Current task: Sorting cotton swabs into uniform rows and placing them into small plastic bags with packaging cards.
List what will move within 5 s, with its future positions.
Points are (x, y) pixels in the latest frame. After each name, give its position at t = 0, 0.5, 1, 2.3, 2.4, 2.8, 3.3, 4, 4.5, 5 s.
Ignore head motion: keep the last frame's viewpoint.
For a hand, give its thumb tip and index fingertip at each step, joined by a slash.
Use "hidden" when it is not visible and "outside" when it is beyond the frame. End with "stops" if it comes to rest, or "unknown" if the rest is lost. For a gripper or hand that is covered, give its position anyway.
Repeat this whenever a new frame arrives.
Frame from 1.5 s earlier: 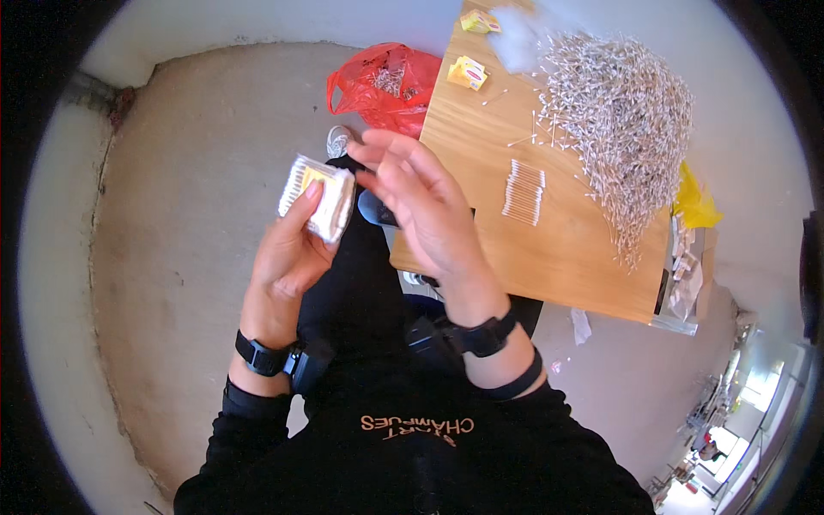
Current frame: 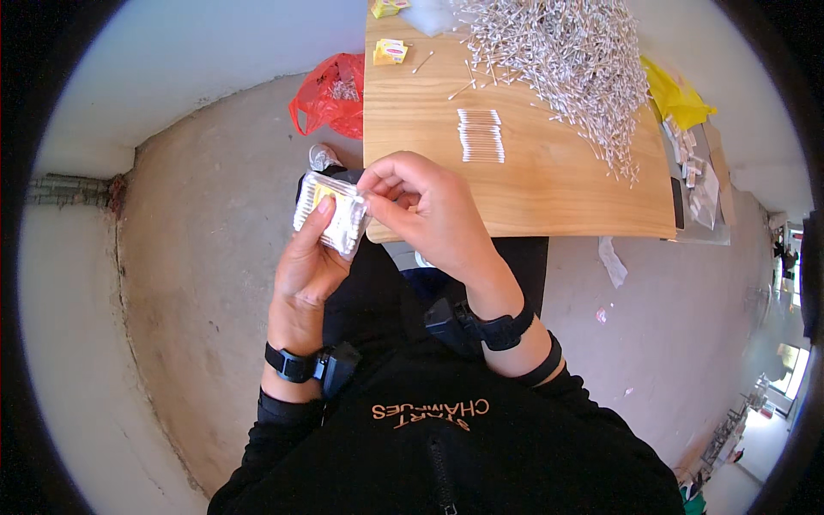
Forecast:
filled bag of cotton swabs: (331, 214) (336, 208) (339, 194) (425, 185) (428, 187) (430, 193) stops
left hand: (320, 202)/(335, 182) (332, 197)/(345, 179) (328, 178)/(340, 166) (427, 198)/(420, 181) (427, 199)/(420, 187) (414, 195)/(412, 188) (410, 193)/(407, 188) (411, 195)/(405, 190) (416, 185)/(412, 186) (411, 182)/(415, 196)
right hand: (364, 206)/(366, 189) (370, 197)/(375, 178) (377, 192)/(378, 159) (433, 194)/(432, 182) (444, 187)/(445, 177) (447, 192)/(448, 185) (448, 192)/(449, 186) (443, 195)/(447, 189) (438, 191)/(442, 182) (439, 181)/(426, 190)

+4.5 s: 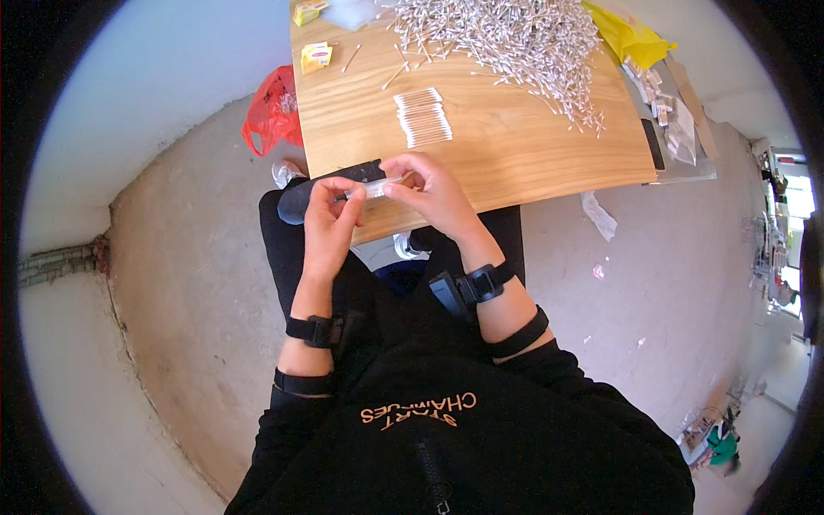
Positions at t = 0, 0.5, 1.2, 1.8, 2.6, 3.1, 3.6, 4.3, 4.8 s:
filled bag of cotton swabs: (373, 189) (377, 194) (379, 196) (368, 193) (372, 193) (368, 200) (350, 179) (373, 210) (540, 152)
left hand: (359, 186)/(357, 188) (357, 184)/(365, 195) (360, 191)/(362, 195) (358, 196)/(356, 192) (362, 200)/(359, 176) (368, 212)/(361, 192) (343, 195)/(328, 190) (398, 206)/(381, 180) (354, 195)/(337, 174)
right hand: (384, 186)/(387, 176) (385, 175)/(376, 187) (388, 177)/(377, 188) (379, 187)/(378, 183) (385, 179)/(384, 182) (384, 204)/(380, 189) (379, 188)/(377, 171) (371, 220)/(354, 196) (549, 170)/(535, 160)

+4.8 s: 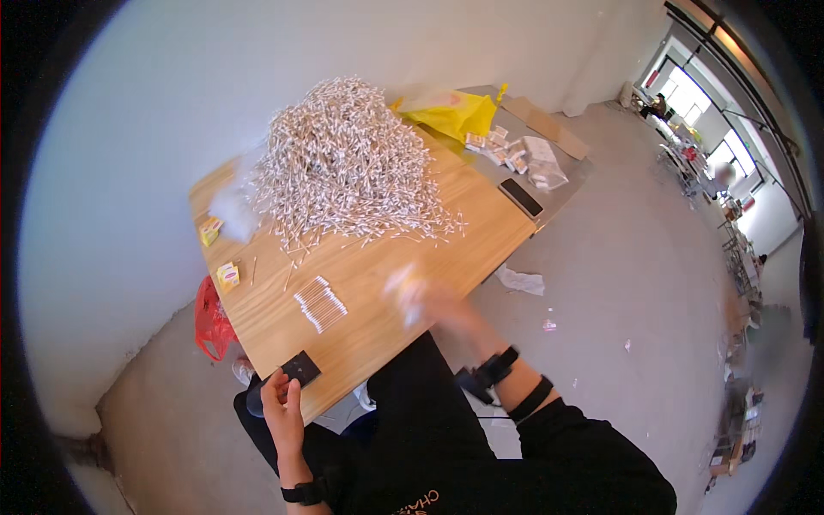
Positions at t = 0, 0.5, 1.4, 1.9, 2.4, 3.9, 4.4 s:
small clear plastic bag: hidden hidden hidden (260, 235) (274, 370) (297, 407) (295, 411)
left hand: (295, 382)/(278, 370) (287, 392)/(274, 382) (281, 412)/(282, 410) (266, 410)/(265, 406) (294, 383)/(289, 382) (316, 426)/(281, 387) (314, 424)/(283, 388)
right hand: (418, 301)/(409, 297) (396, 314)/(391, 309) (272, 234)/(277, 225) (281, 235)/(284, 234) (292, 375)/(294, 376) (296, 400)/(292, 397) (297, 409)/(299, 406)

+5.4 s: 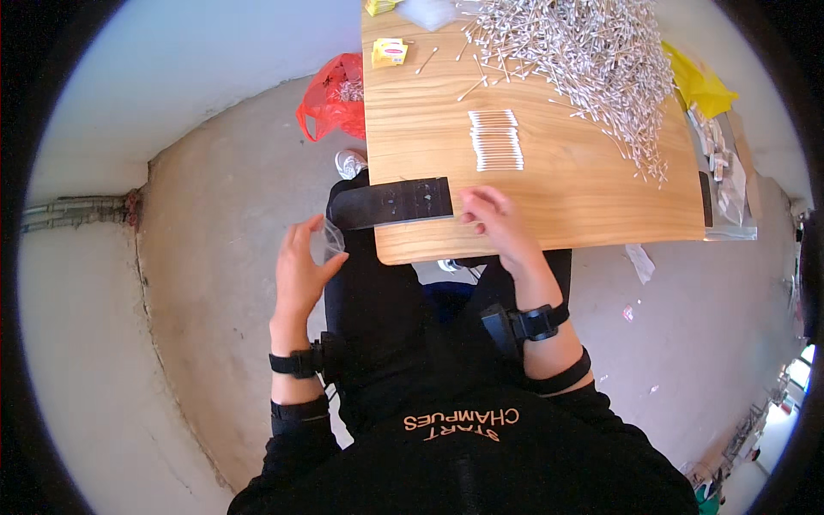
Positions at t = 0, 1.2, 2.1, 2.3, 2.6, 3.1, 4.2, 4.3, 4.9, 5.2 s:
small clear plastic bag: (330, 239) (342, 208) (356, 200) (361, 208) stops
wide row of cotton swabs: (498, 151) (498, 151) (498, 151) (498, 151) (493, 151) hidden (482, 191) (483, 190) (490, 189) (481, 191)
left hand: (340, 256)/(320, 215) (345, 232)/(345, 184) (409, 224)/(403, 172) (486, 204)/(475, 144) (514, 198)/(494, 142) unknown
right hand: (462, 195)/(456, 197) (497, 198)/(487, 196) (493, 199)/(481, 198) (511, 200)/(497, 210) (540, 193)/(526, 205) (544, 191)/(526, 200) (502, 170)/(499, 165) (506, 154)/(505, 147) (507, 169)/(504, 162) (518, 162)/(503, 150)

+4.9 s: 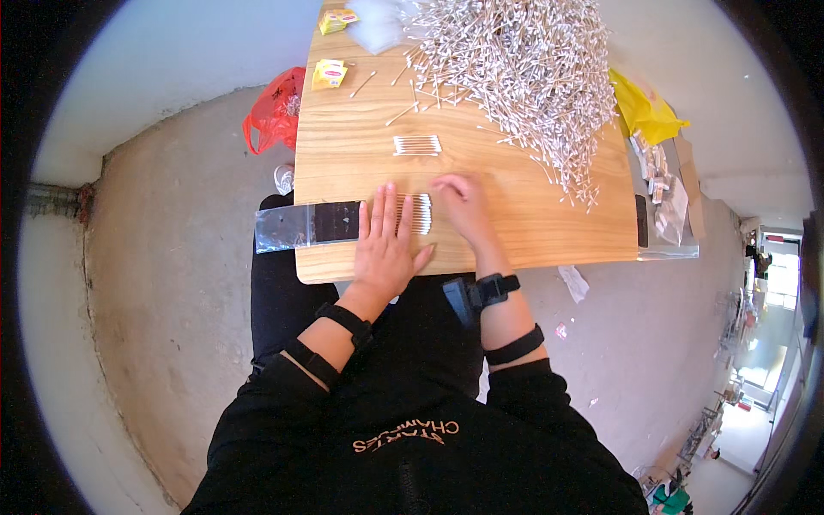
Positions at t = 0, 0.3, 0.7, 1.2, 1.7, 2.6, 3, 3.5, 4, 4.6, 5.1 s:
wide row of cotton swabs: (404, 214) (396, 215) (379, 222) (389, 221) (381, 222) (346, 221) (343, 222) (333, 223) (316, 226) (319, 226) (300, 230)
left hand: (427, 247)/(404, 196) (418, 250)/(389, 195) (410, 267)/(374, 203) (419, 265)/(383, 200) (413, 271)/(373, 203) (321, 237)/(307, 224) (309, 225)/(300, 220) (309, 227)/(300, 228) (274, 210)/(277, 219) (278, 209)/(288, 215) (282, 215)/(288, 223)
right hand: (425, 193)/(423, 187) (434, 188)/(422, 175) (404, 190)/(412, 175) (433, 170)/(434, 167) (422, 177)/(416, 171) (359, 187)/(364, 162) (356, 185)/(357, 164) (346, 188)/(345, 166) (324, 187)/(324, 166) (361, 188)/(361, 173) (324, 200)/(327, 183)

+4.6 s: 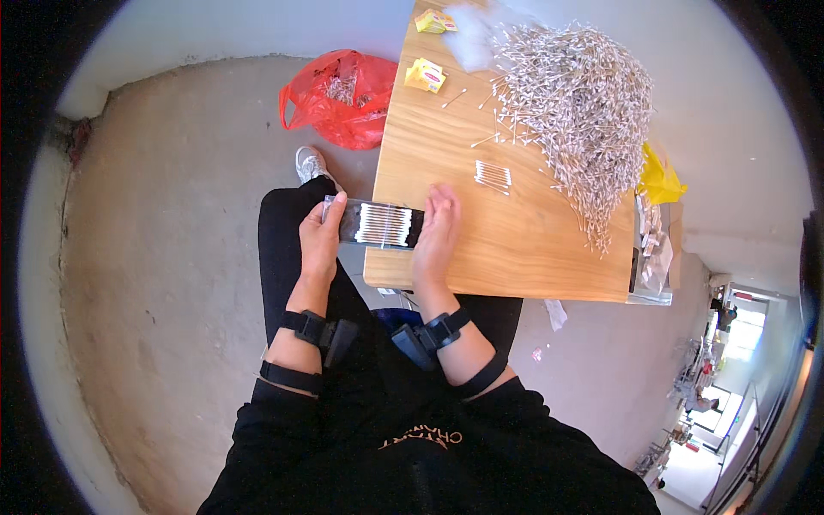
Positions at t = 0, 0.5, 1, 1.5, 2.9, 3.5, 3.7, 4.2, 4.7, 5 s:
narrow row of cotton swabs: (493, 176) (493, 176) (493, 176) (493, 176) (493, 176) (493, 176) (493, 176) (493, 176) (470, 210) (469, 210)
yellow packaging card: hidden hidden (427, 78) (452, 114) (390, 230) (373, 223) (368, 223) (376, 224) stops
single cotton swab: (484, 140) (484, 140) (484, 140) (484, 140) (484, 140) (484, 140) (484, 140) (484, 140) (484, 140) (477, 172)
left hand: (344, 196)/(350, 205) (345, 204)/(345, 213) (301, 195)/(334, 198) (298, 192)/(336, 193) (344, 197)/(349, 203) (336, 195)/(345, 202) (332, 196)/(341, 201) (489, 215)/(481, 158) (485, 243)/(475, 190) (484, 242)/(474, 189)
right hand: (448, 201)/(442, 185) (410, 203)/(407, 185) (432, 86)/(456, 80) (458, 117)/(462, 110) (397, 231)/(405, 216) (406, 202)/(408, 187) (419, 204)/(414, 187) (522, 195)/(512, 189) (482, 150)/(490, 133) (475, 170)/(481, 165)

